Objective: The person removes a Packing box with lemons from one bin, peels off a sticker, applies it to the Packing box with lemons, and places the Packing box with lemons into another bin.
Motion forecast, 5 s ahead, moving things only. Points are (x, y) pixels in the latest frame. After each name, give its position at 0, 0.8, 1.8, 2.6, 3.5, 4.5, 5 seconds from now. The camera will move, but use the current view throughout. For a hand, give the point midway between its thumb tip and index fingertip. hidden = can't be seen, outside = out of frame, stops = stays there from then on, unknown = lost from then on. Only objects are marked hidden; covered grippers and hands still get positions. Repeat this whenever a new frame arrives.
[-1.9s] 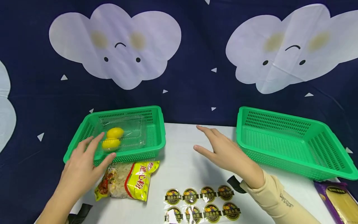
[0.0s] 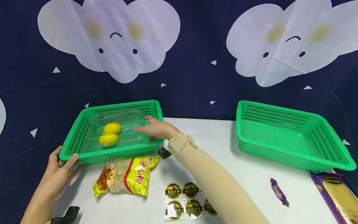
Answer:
clear plastic box with lemons: (115, 131) (115, 129) (115, 127) (119, 118) (144, 110) (182, 111) (198, 116)
right hand: (138, 123) (137, 126) (137, 129) (144, 123) (171, 114) (208, 116) (228, 124)

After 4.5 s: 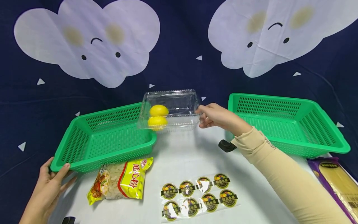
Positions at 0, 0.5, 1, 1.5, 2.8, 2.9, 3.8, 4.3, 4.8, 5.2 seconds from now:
clear plastic box with lemons: (169, 110) (185, 114) (188, 120) (186, 126) (189, 130) stops
left hand: (61, 158) (62, 158) (62, 158) (62, 158) (61, 158) (60, 159) (133, 186) (157, 192) (163, 192) (163, 193)
right hand: (197, 112) (217, 119) (214, 124) (209, 126) (216, 128) (215, 127) (192, 166) (185, 186) (187, 197) (189, 200)

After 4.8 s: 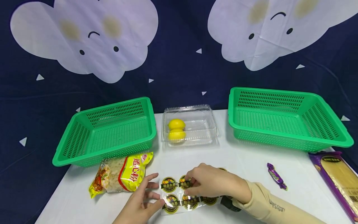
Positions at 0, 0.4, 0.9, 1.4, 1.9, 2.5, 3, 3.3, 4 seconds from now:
round black and gold sticker: (169, 185) (169, 185) (169, 185) (168, 181) (167, 181) (168, 181) (169, 179) (171, 178) (177, 173)
right hand: (186, 192) (188, 194) (178, 182) (165, 178) (165, 176) (167, 175) (171, 174) (173, 174) (181, 169)

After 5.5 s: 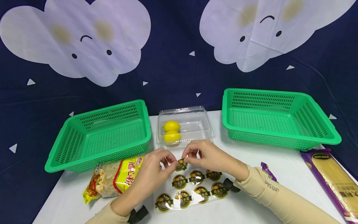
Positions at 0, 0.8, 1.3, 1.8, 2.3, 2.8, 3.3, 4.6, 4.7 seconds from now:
round black and gold sticker: (181, 165) (179, 141) (184, 132) (184, 118) (184, 118) (184, 120) stops
left hand: (176, 165) (173, 141) (177, 133) (178, 121) (176, 121) (177, 121) (177, 122) (176, 127) (176, 127)
right hand: (185, 161) (188, 149) (192, 137) (193, 121) (192, 121) (193, 123) (195, 123) (191, 128) (191, 129)

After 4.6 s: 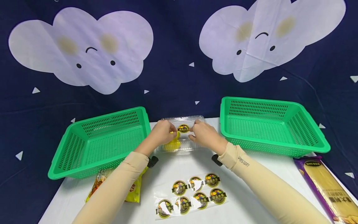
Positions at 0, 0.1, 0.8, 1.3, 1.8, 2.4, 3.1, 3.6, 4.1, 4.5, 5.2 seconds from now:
clear plastic box with lemons: (183, 134) (183, 134) (185, 136) (188, 137) (188, 137) (188, 137) (189, 136) (190, 131) (188, 128) (189, 119) (212, 104)
round black and gold sticker: (183, 129) (184, 128) (184, 128) (188, 130) (188, 130) (188, 130) (188, 128) (190, 124) (189, 120) (189, 111) (212, 97)
left hand: (176, 134) (176, 134) (175, 133) (178, 136) (171, 147) (167, 149) (169, 148) (170, 144) (166, 140) (165, 131) (186, 113)
right hand: (191, 134) (191, 135) (218, 137) (250, 142) (264, 147) (272, 146) (273, 144) stops

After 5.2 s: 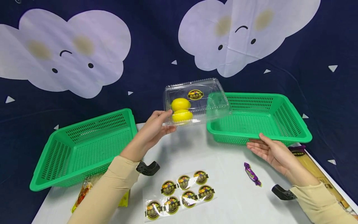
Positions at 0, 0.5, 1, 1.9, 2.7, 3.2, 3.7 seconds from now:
clear plastic box with lemons: (196, 103) (218, 102) (239, 105) (249, 117) stops
round black and gold sticker: (195, 95) (219, 94) (239, 97) (250, 108) (247, 110) stops
left hand: (170, 113) (195, 107) (214, 105) (226, 110) (225, 112) (227, 109) (231, 115)

